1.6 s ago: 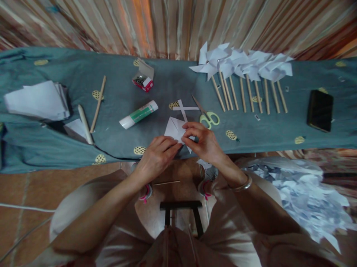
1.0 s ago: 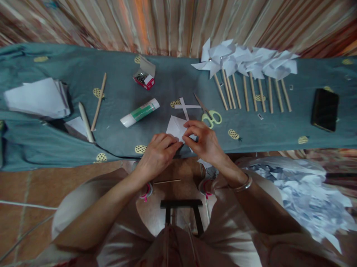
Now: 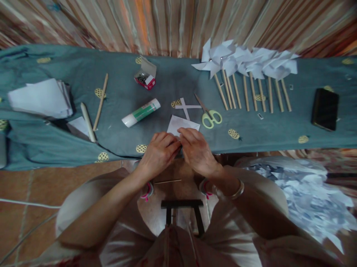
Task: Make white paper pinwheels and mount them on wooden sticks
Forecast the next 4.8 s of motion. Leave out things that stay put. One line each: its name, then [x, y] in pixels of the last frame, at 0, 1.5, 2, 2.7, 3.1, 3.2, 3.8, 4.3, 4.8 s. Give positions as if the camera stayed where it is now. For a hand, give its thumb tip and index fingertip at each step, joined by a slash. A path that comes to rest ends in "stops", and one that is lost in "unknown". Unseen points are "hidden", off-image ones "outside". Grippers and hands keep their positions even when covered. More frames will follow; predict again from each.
left hand: [180, 147]/[181, 145] [181, 151]/[183, 147] [178, 151]/[181, 149] [181, 153]/[185, 149] stops
right hand: [183, 142]/[175, 141] [192, 141]/[185, 139] [193, 149]/[190, 146] [185, 140]/[184, 144] [186, 142]/[186, 142] [186, 143]/[186, 144] [185, 145]/[184, 145] [186, 145]/[181, 142] [184, 146]/[176, 146]

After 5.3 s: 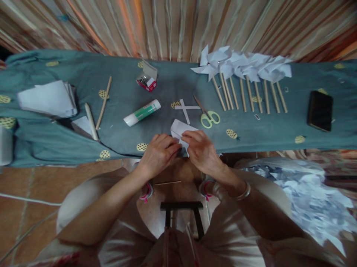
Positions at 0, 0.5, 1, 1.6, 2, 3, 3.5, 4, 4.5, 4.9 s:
left hand: [178, 149]/[181, 146] [172, 141]/[175, 139] [179, 147]/[180, 145] [179, 153]/[182, 151] [179, 151]/[180, 151] [179, 152]/[182, 149] [179, 153]/[183, 149] [179, 153]/[182, 150] [170, 147]/[172, 148] [163, 136]/[165, 131]
right hand: [190, 144]/[178, 141] [193, 141]/[186, 137] [187, 148]/[184, 144] [187, 144]/[185, 147] [187, 145]/[184, 146] [186, 142]/[184, 145] [185, 142]/[183, 143] [185, 147]/[176, 146] [184, 147]/[177, 144] [186, 139]/[178, 137]

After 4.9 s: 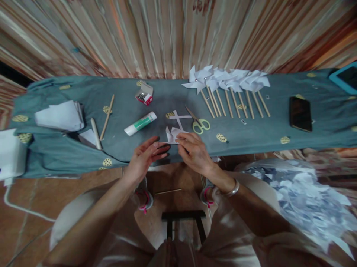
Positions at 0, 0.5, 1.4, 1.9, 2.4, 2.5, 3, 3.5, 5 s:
white folded paper pinwheel: [174, 135] [172, 134] [178, 126] [180, 126] [177, 126] [176, 126] [176, 128] [177, 131] [177, 133]
left hand: [159, 143]/[161, 138] [174, 140]/[171, 134] [177, 131]/[173, 125] [181, 132]/[178, 125] [178, 131]/[175, 123] [178, 131]/[174, 124] [178, 131]/[175, 124] [180, 135]/[176, 126] [178, 138]/[175, 126]
right hand: [180, 144]/[173, 143] [176, 148]/[171, 140] [191, 125]/[192, 124] [191, 128]/[191, 128] [185, 132]/[179, 127] [185, 132]/[178, 127] [185, 132]/[180, 122] [184, 134]/[182, 133] [182, 140]/[180, 140]

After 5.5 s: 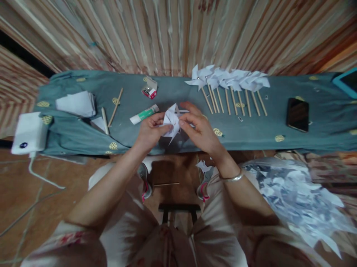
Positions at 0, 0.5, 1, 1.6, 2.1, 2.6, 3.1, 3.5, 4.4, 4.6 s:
white folded paper pinwheel: [172, 122] [177, 123] [177, 128] [179, 129] [179, 129] [179, 130] [179, 126] [180, 120] stops
left hand: [174, 127]/[172, 117] [176, 129]/[176, 118] [177, 133]/[176, 122] [179, 135]/[178, 123] [179, 136]/[179, 123] [179, 137]/[181, 124] [179, 131]/[181, 120] [179, 124]/[179, 117] [182, 125]/[180, 116] [182, 126]/[180, 119]
right hand: [177, 123]/[174, 126] [181, 131]/[181, 131] [179, 137]/[181, 140] [177, 137]/[178, 138] [175, 137]/[177, 136] [177, 137]/[179, 139] [182, 132]/[183, 131] [180, 127]/[180, 122] [179, 124]/[178, 123] [179, 125]/[178, 123]

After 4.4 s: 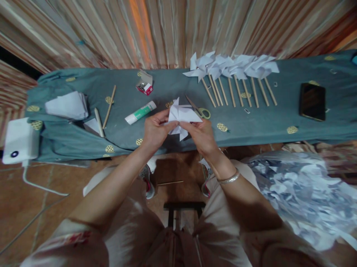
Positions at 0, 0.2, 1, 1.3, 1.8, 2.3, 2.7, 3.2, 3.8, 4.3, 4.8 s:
white folded paper pinwheel: [181, 118] [181, 119] [180, 121] [179, 121] [178, 121] [173, 114] [175, 115] stops
left hand: [181, 122]/[180, 113] [182, 123]/[180, 115] [180, 126]/[178, 117] [180, 126]/[177, 117] [180, 126]/[176, 117] [175, 118]/[173, 111] [175, 117]/[174, 113] [177, 119]/[175, 113] [179, 120]/[177, 116] [180, 122]/[179, 121] [182, 122]/[180, 121]
right hand: [178, 122]/[178, 120] [178, 122]/[177, 120] [177, 125]/[175, 122] [177, 125]/[176, 119] [176, 124]/[176, 123] [179, 128]/[181, 127] [175, 129]/[178, 128] [177, 127]/[181, 126] [180, 125]/[182, 128] stops

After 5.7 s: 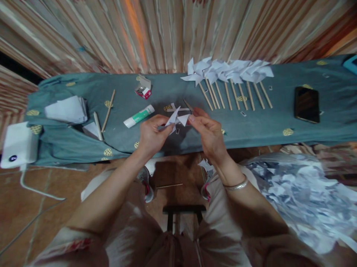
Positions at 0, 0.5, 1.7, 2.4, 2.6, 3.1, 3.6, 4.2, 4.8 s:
right hand: [188, 118]/[185, 122] [181, 124]/[182, 126] [179, 125]/[181, 126] [178, 126]/[184, 125] [177, 127]/[183, 126] [179, 126]/[183, 124] [185, 121]/[187, 122] [176, 126]/[176, 125] [176, 127]/[177, 126]

